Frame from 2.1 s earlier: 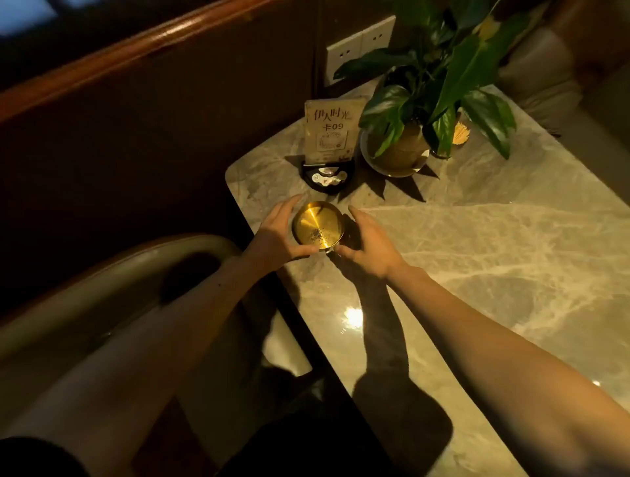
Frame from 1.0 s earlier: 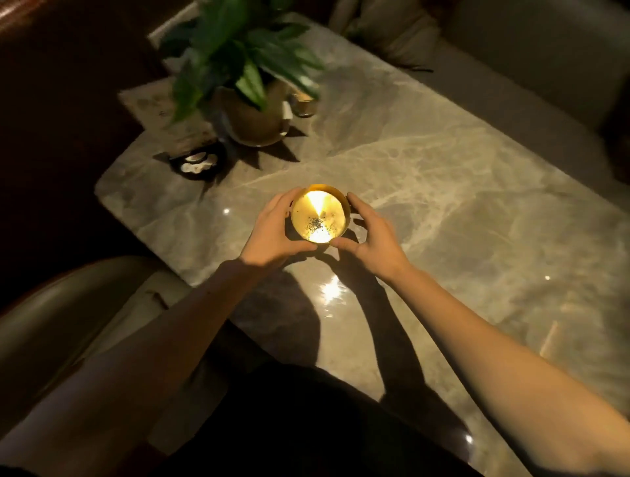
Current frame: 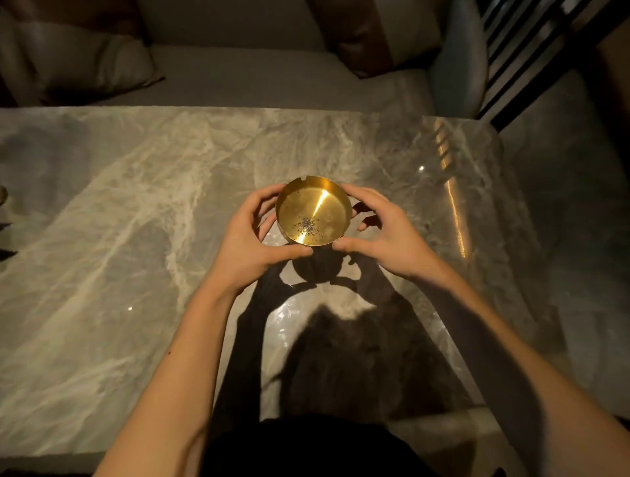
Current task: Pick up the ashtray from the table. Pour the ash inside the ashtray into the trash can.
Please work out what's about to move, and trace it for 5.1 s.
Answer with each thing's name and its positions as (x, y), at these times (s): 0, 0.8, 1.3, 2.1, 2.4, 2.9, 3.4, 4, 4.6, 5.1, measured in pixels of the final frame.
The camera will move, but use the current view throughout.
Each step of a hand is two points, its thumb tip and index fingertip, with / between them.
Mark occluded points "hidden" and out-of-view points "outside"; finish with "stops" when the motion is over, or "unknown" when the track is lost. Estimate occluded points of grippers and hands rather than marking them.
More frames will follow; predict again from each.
round gold metal ashtray: (313, 211) (443, 206) (528, 227) outside outside (626, 229) (551, 253) (515, 263) (474, 274) (463, 274)
left hand: (309, 257)/(290, 193) (448, 251)/(415, 182) (520, 274)/(483, 203) outside/(595, 202) outside outside/(585, 222) (565, 260)/(527, 250) (521, 267)/(504, 265) (473, 274)/(457, 275) (460, 269)/(453, 277)
right hand: (331, 246)/(340, 188) (464, 244)/(471, 184) (554, 265)/(549, 200) outside outside outside (565, 265)/(555, 253) (526, 269)/(516, 264) (483, 273)/(477, 273) (474, 274)/(467, 276)

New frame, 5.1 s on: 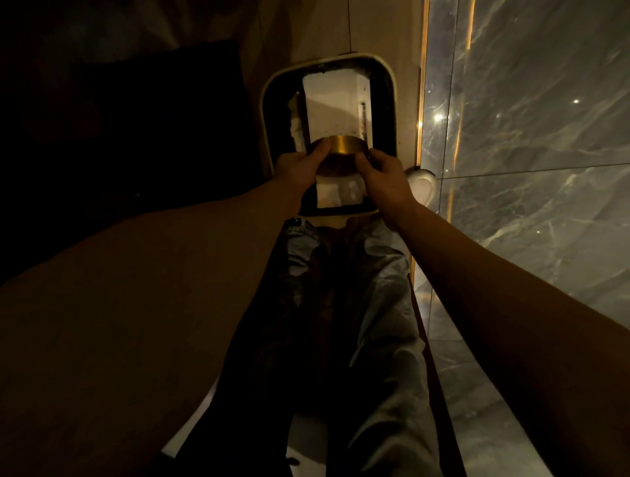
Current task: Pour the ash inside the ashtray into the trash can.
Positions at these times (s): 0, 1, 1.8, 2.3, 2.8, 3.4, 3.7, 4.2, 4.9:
round gold metal ashtray: (339, 155) (338, 154) (352, 154) (337, 149) (332, 157) (332, 156) (334, 161) (332, 165) (331, 155)
left hand: (329, 143)/(323, 159) (344, 185)/(312, 128) (368, 194)/(336, 119) (359, 187)/(324, 120) (354, 196)/(322, 135) (351, 192)/(326, 141) (356, 197)/(331, 146) (359, 202)/(331, 155) (353, 192)/(328, 136)
right hand: (360, 159)/(357, 154) (356, 158)/(359, 138) (367, 154)/(370, 138) (348, 149)/(353, 113) (349, 173)/(337, 135) (341, 169)/(341, 127) (342, 175)/(340, 132) (343, 179)/(339, 132) (343, 160)/(343, 111)

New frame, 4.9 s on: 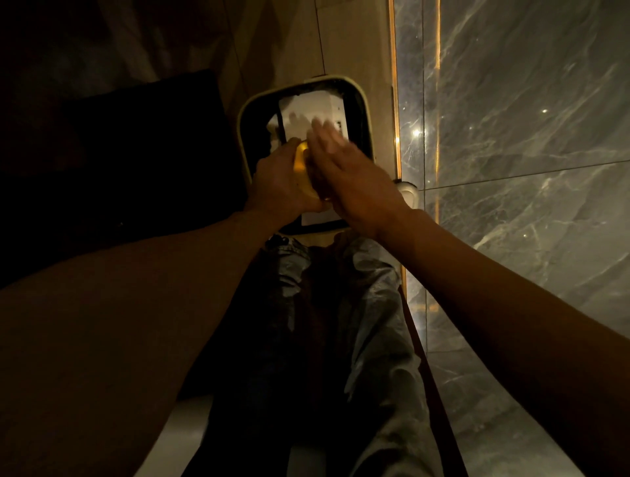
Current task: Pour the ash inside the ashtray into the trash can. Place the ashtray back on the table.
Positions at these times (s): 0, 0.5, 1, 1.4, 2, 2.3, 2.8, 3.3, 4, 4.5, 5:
round gold metal ashtray: (312, 170) (325, 163) (336, 170) (352, 165) hidden hidden hidden hidden hidden hidden outside
left hand: (337, 205)/(308, 153) (336, 200)/(309, 136) (336, 159)/(334, 166) (321, 128)/(333, 140) unknown
right hand: (324, 175)/(320, 128) (347, 157)/(345, 134) (368, 148)/(354, 151) (389, 152)/(388, 137) unknown

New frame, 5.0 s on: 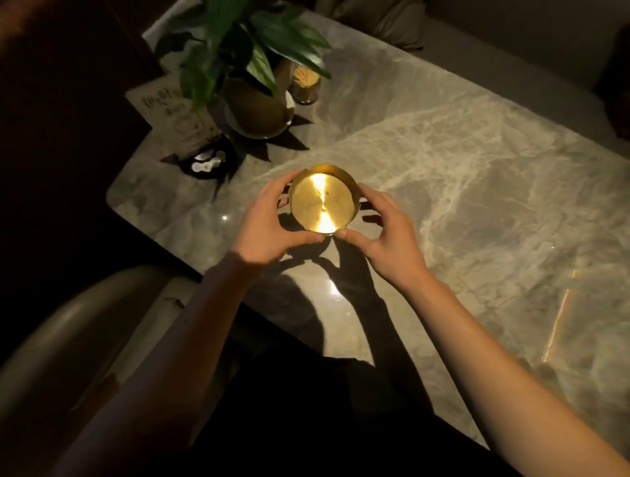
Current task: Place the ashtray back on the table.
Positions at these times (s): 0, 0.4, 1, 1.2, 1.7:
round gold metal ashtray: (324, 200) (273, 204) (206, 209) (195, 205) (174, 203)
left hand: (320, 238)/(297, 173) (275, 243)/(248, 184) (214, 244)/(182, 200) (202, 238)/(174, 198) (184, 234)/(157, 196)
right hand: (331, 230)/(352, 184) (285, 236)/(299, 190) (221, 233)/(228, 192) (209, 227)/(217, 190) (186, 226)/(196, 192)

